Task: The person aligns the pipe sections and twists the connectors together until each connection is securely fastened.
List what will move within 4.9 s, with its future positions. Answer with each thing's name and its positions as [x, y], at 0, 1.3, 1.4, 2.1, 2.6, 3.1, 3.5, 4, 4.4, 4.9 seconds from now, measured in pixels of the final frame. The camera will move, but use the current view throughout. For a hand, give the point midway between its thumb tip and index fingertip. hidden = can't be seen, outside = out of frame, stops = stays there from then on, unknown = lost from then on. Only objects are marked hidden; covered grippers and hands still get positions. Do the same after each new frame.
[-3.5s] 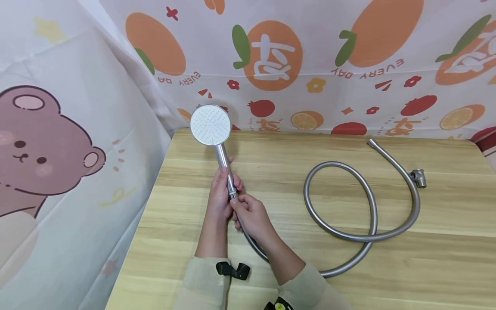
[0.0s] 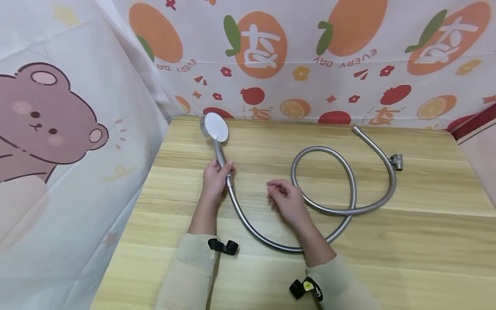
chrome shower head with white face: [216, 143] [230, 140] [230, 141] [227, 144] [226, 145] [229, 137] stops
flexible metal shower hose: [353, 187] [339, 194] [337, 195] [328, 202] [326, 203] [326, 200] [330, 197] [339, 197] [337, 196] [334, 196]
left hand: [217, 160] [217, 161] [216, 162] [210, 164] [213, 172] [215, 164] [210, 169] [211, 169] [229, 170] [289, 189]
right hand: [255, 186] [358, 179] [355, 179] [347, 177] [344, 179] [345, 178] [353, 181] [358, 183] [358, 182] [351, 181]

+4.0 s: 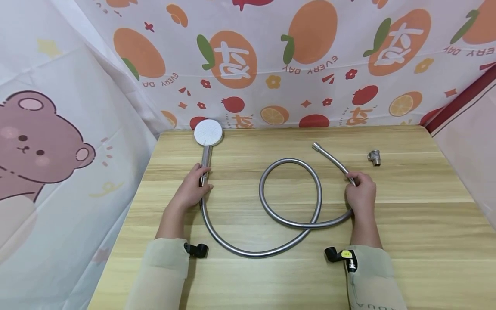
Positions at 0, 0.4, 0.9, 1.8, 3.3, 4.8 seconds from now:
flexible metal shower hose: [319, 195] [318, 194] [315, 194] [319, 195] [325, 193] [308, 200]
small metal angle valve: [374, 158] [374, 158] [374, 158] [374, 158] [374, 158] [306, 160]
left hand: [197, 176] [212, 175] [271, 190] [278, 193] [280, 197] [297, 161]
right hand: [337, 181] [337, 179] [330, 179] [347, 173] [385, 182] [327, 171]

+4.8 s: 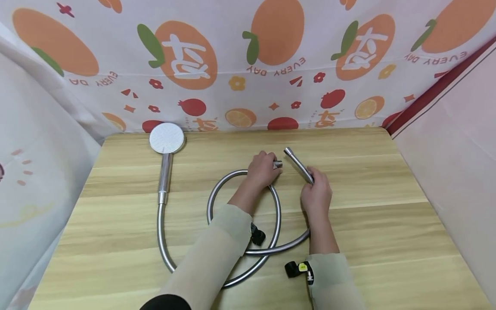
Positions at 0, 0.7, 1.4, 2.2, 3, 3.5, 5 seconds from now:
flexible metal shower hose: [278, 209] [278, 210] [277, 208] [274, 210] [272, 214] [271, 217] [269, 217]
small metal angle valve: [276, 164] [250, 173] [243, 166] [237, 157] [232, 153] [232, 155] [236, 158]
left hand: [266, 167] [243, 173] [231, 162] [222, 154] [218, 151] [219, 152] [223, 151]
right hand: [296, 178] [292, 171] [278, 168] [252, 161] [242, 163] [237, 165] [235, 168]

